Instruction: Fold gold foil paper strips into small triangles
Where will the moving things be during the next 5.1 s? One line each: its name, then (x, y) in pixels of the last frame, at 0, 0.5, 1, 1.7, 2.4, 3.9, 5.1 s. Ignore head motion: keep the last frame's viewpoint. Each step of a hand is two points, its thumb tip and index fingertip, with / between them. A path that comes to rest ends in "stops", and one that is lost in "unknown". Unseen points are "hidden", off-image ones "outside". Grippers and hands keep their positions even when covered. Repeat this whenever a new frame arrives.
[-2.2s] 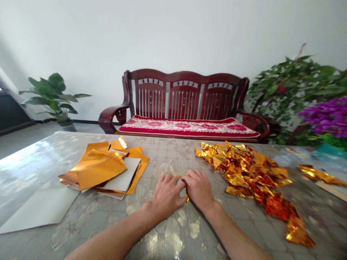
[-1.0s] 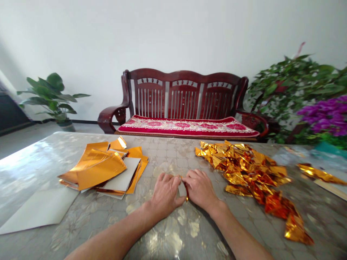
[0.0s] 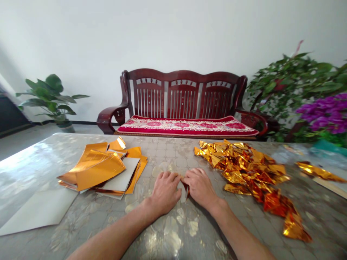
small folded gold foil paper: (184, 190) (185, 185) (183, 182) (182, 180) (181, 182) (180, 184) (181, 185)
left hand: (179, 188)/(182, 182) (193, 212)/(196, 209) (183, 195)/(183, 195) (179, 194)/(182, 191) (177, 193)/(185, 188) (173, 180)/(172, 176) (173, 184)/(172, 186)
right hand: (185, 181)/(184, 185) (186, 180)/(182, 184) (191, 179)/(182, 180) (185, 181)/(183, 181) (183, 184)/(185, 185) (185, 181)/(185, 173) (187, 181)/(185, 183)

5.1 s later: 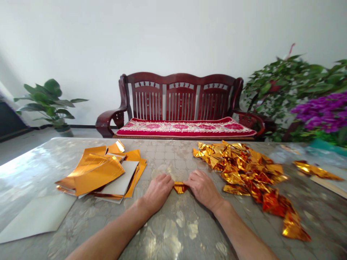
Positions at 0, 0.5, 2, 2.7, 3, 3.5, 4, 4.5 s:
small folded gold foil paper: (180, 187) (181, 188) (180, 191) (180, 187) (181, 187) (181, 186) (179, 178) (183, 185)
left hand: (172, 186)/(171, 188) (175, 189)/(176, 187) (174, 188)/(172, 189) (178, 188)/(179, 188) (178, 185)/(177, 194) (175, 185)/(179, 188) (175, 183)/(176, 188) (180, 185)/(183, 178)
right hand: (186, 183)/(184, 185) (190, 184)/(186, 188) (187, 185)/(184, 184) (185, 184)/(184, 190) (185, 185)/(183, 190) (187, 184)/(185, 188) (185, 174)/(184, 182) (187, 174)/(189, 184)

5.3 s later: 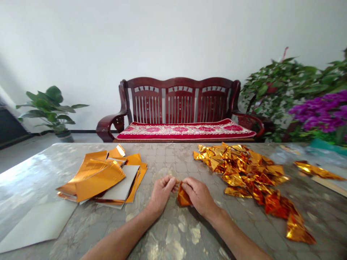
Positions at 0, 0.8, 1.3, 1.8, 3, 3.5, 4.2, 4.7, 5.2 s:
small folded gold foil paper: (183, 195) (181, 194) (180, 184) (179, 180) (178, 181) (181, 183) stops
left hand: (177, 179)/(179, 186) (178, 184)/(177, 186) (174, 179)/(171, 181) (172, 175)/(168, 177) (171, 177)/(168, 179) stops
right hand: (184, 183)/(183, 190) (182, 185)/(181, 190) (185, 181)/(185, 174) (188, 179)/(185, 174) (190, 178)/(186, 177) (189, 178)/(187, 180) (190, 178)/(187, 180) (189, 178)/(185, 174) (191, 177)/(188, 178)

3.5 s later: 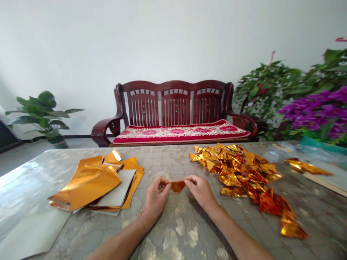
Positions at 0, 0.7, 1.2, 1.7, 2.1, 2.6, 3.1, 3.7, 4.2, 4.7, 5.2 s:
left hand: (170, 184)/(168, 186) (169, 181)/(164, 182) (168, 182)/(164, 183) (170, 182)/(166, 184) (172, 181)/(166, 184) (168, 185)/(172, 187) (169, 189)/(175, 189) (165, 190)/(176, 191) (171, 190)/(176, 193) (174, 192)/(178, 194) (174, 192)/(178, 192)
right hand: (186, 180)/(183, 182) (186, 180)/(183, 182) (185, 180)/(182, 176) (187, 179)/(184, 180) (187, 178)/(186, 181) (188, 183)/(183, 184) (187, 186)/(180, 187) (187, 188)/(181, 191) (186, 188)/(181, 191) (185, 190)/(178, 192) (184, 191)/(177, 193)

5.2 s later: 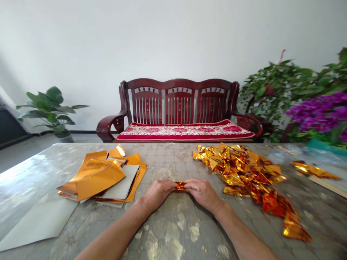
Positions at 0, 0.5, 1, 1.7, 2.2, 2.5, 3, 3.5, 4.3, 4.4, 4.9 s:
small folded gold foil paper: (180, 186) (181, 186) (181, 184) (182, 182) (182, 183) (182, 184) (182, 182) (181, 177) stops
left hand: (176, 188)/(181, 189) (177, 187)/(183, 187) (178, 185)/(182, 187) (176, 184)/(182, 184) (177, 183)/(183, 184) (177, 183)/(183, 183) (177, 182)/(183, 182) (175, 186)/(178, 176) (177, 180)/(172, 170) (177, 178)/(172, 169) (172, 181)/(177, 170)
right hand: (186, 188)/(179, 189) (186, 188)/(181, 190) (187, 185)/(183, 188) (188, 185)/(181, 187) (188, 182)/(185, 188) (188, 183)/(183, 186) (188, 181)/(182, 182) (194, 184)/(186, 173) (190, 180)/(186, 169) (189, 179)/(186, 169) (190, 177)/(187, 171)

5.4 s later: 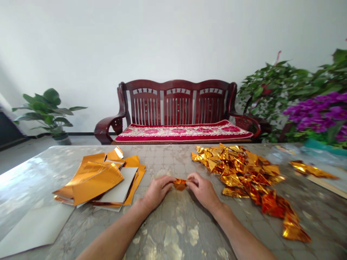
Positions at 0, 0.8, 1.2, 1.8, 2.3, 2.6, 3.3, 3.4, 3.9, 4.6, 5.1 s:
small folded gold foil paper: (180, 184) (179, 187) (179, 187) (179, 187) (179, 185) (179, 185) (180, 185) (179, 184) (177, 182) (200, 159) (200, 159)
left hand: (172, 185)/(178, 183) (176, 189)/(183, 189) (177, 190)/(181, 190) (176, 188)/(181, 189) (174, 182)/(176, 191) (174, 184)/(180, 185) (173, 184)/(181, 183) (172, 184)/(180, 182) (169, 183)/(177, 181) (162, 180)/(169, 179) (162, 182)/(170, 182)
right hand: (187, 182)/(186, 181) (187, 189)/(178, 188) (186, 189)/(178, 191) (186, 189)/(178, 190) (187, 187)/(178, 187) (184, 185)/(179, 187) (185, 184)/(178, 183) (187, 185)/(178, 182) (188, 185)/(179, 186) (203, 170)/(197, 169) (232, 162)/(228, 161)

